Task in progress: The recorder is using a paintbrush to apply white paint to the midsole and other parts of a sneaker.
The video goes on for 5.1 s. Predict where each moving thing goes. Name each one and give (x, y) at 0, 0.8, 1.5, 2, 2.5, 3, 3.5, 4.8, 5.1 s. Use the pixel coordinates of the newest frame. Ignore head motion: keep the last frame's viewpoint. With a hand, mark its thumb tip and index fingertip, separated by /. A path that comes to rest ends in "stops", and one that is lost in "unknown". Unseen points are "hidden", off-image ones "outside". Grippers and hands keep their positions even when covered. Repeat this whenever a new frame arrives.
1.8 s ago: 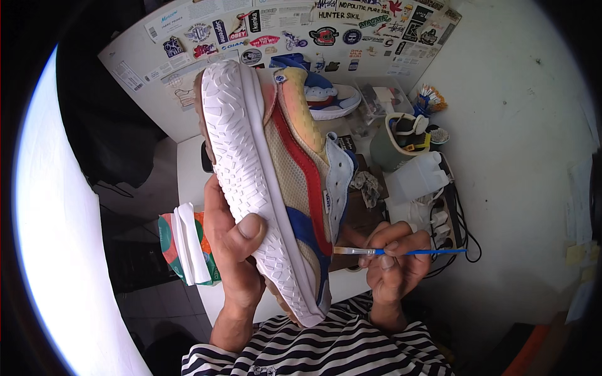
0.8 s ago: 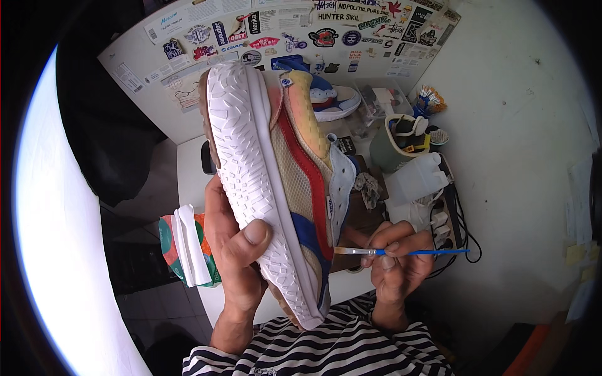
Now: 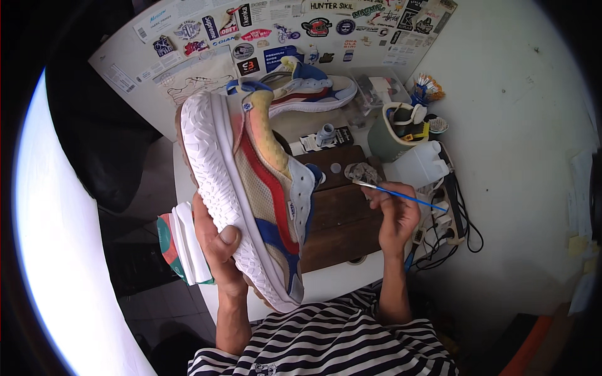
multicolored sneaker with white sole: (250, 196) (259, 207) (291, 189) stops
blue-handled paintbrush: (400, 196) (352, 187) (399, 245) (395, 245) (394, 245) (396, 244) (396, 242) (399, 235) (400, 232)
left hand: (225, 228)/(218, 179) (255, 235)/(226, 195) (278, 223)/(243, 166) (280, 225)/(243, 166) unknown
right hand: (384, 199)/(387, 191) (337, 188)/(337, 181) (383, 248)/(392, 241) (376, 247)/(386, 244) (376, 246)/(386, 244) (376, 245)/(386, 243) (377, 244)/(386, 241) (381, 237)/(390, 230) (382, 236)/(391, 226)

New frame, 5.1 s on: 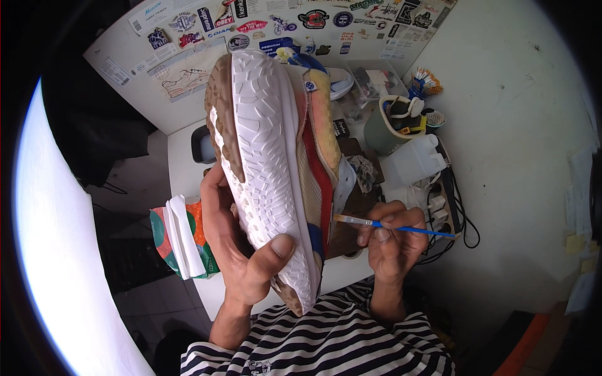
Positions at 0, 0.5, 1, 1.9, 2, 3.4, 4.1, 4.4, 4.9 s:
multicolored sneaker with white sole: (282, 177) (274, 178) (259, 194) (258, 196) (260, 198) hidden (277, 185) stops
blue-handled paintbrush: (396, 227) (401, 219) (353, 180) (354, 179) (368, 187) (385, 226) (391, 224) (389, 224) (398, 222)
left hand: (284, 238)/(230, 157) (274, 234)/(222, 162) (262, 220)/(225, 186) stops
right hand: (378, 230)/(387, 220) (387, 220)/(395, 212) (337, 180)/(337, 173) (334, 179)/(336, 171) (349, 189)/(352, 181) (368, 228)/(376, 220) (371, 227)/(380, 220) (372, 226)/(380, 219) (381, 225)/(390, 217)

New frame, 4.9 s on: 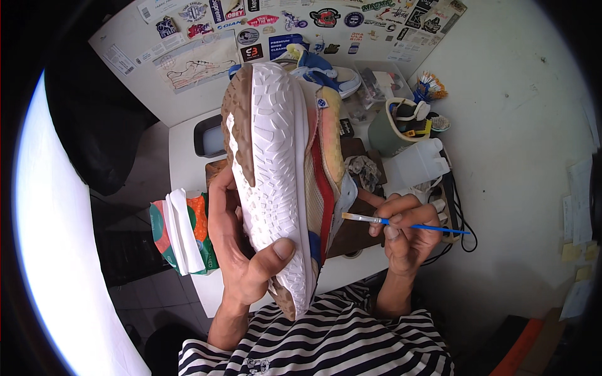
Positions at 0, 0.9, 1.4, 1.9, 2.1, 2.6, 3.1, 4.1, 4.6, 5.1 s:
multicolored sneaker with white sole: (288, 183) (288, 184) (285, 184) (286, 209) (279, 207) (280, 200) (285, 216) (307, 215) (323, 216) (326, 214)
blue-handled paintbrush: (405, 224) (403, 224) (406, 218) (403, 196) (381, 185) (391, 196) (391, 207) (396, 204) (409, 198) (406, 169)
left hand: (285, 241)/(242, 161) (292, 247)/(244, 163) (288, 246)/(242, 164) (267, 237)/(254, 191) (274, 237)/(246, 193) (280, 235)/(256, 197) (274, 250)/(266, 223) (300, 265)/(308, 256) (250, 211)/(261, 212) (256, 216)/(271, 224)
right hand: (389, 226)/(398, 218) (382, 223)/(389, 217) (389, 218)/(397, 211) (390, 195)/(391, 188) (370, 184)/(371, 175) (386, 193)/(380, 183) (390, 211)/(382, 195) (373, 220)/(406, 179) (385, 224)/(419, 169) (387, 200)/(411, 140)

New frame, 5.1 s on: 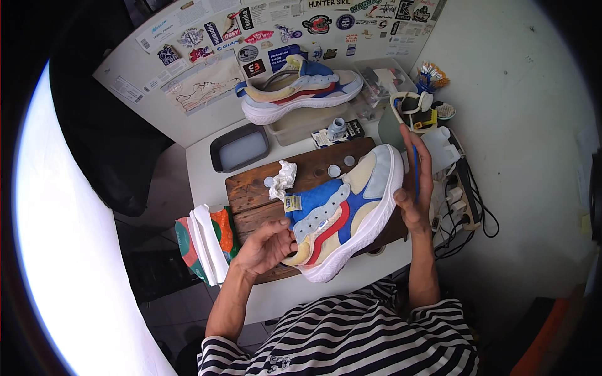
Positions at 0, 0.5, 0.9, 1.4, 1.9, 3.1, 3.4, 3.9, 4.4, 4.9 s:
multicolored sneaker with white sole: (344, 212) (351, 227) (342, 236) (333, 226) (299, 207) (289, 226) (313, 238) (354, 278) stops
blue-handled paintbrush: (415, 160) (413, 159) (411, 162) (416, 184) (395, 186) (369, 159) (408, 154) (426, 221) (413, 233) (410, 231)
left hand: (278, 222)/(294, 228) (290, 240)/(319, 228) (285, 248)/(311, 236) (278, 250)/(297, 237) (242, 246)/(273, 218) (224, 262)/(254, 232) (240, 248)/(269, 238) (317, 239)/(332, 253) (343, 241)/(354, 251) (340, 243)/(350, 253)
right hand: (400, 192)/(417, 132) (389, 170)/(402, 129) (403, 191)/(405, 132) (402, 190)/(403, 165) (384, 185)/(380, 176) (355, 165)/(354, 158) (407, 157)/(399, 148) (411, 232)/(406, 222) (395, 247)/(391, 241) (393, 246)/(389, 241)

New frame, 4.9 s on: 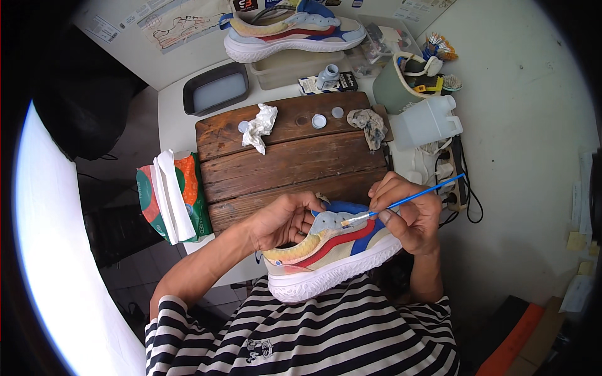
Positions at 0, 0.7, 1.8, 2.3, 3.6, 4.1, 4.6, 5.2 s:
blue-handled paintbrush: (404, 200) (398, 206) (389, 226) (388, 227) (387, 231) (387, 231) (388, 231) (393, 228)
right hand: (382, 214)/(378, 208) (372, 221)/(368, 216) (362, 232)/(360, 229) (361, 232)/(359, 230) (359, 236)/(357, 235) (359, 235)/(359, 234) (361, 234)/(358, 233) (364, 232)/(361, 231)

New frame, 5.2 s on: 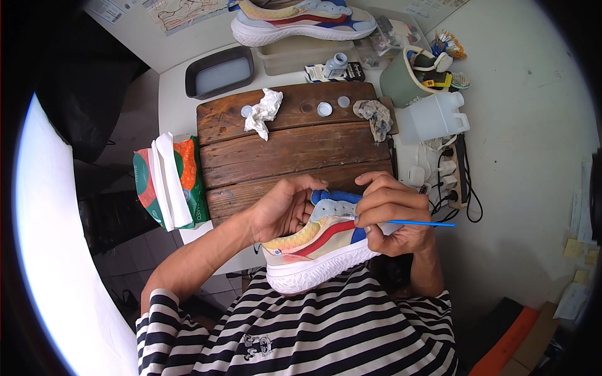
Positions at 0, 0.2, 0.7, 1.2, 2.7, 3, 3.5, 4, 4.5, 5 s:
multicolored sneaker with white sole: (331, 241) (336, 231) (265, 158) (267, 155) stops
blue-handled paintbrush: (397, 222) (452, 208) (432, 161) (366, 123) (364, 122) (379, 129) (354, 182) (347, 180) stops
left hand: (321, 185)/(332, 199) (313, 173)/(334, 201) (225, 191)/(242, 172) (263, 189)/(256, 161) (307, 215)/(274, 165) (308, 218)/(271, 162) (311, 220)/(279, 163) stops
right hand: (367, 225)/(364, 223) (436, 211)/(441, 204) (427, 163)/(427, 152) (351, 122)/(352, 116) (349, 120)/(349, 113) (362, 128)/(364, 120) (335, 186)/(337, 180) (327, 182)/(327, 176) stops

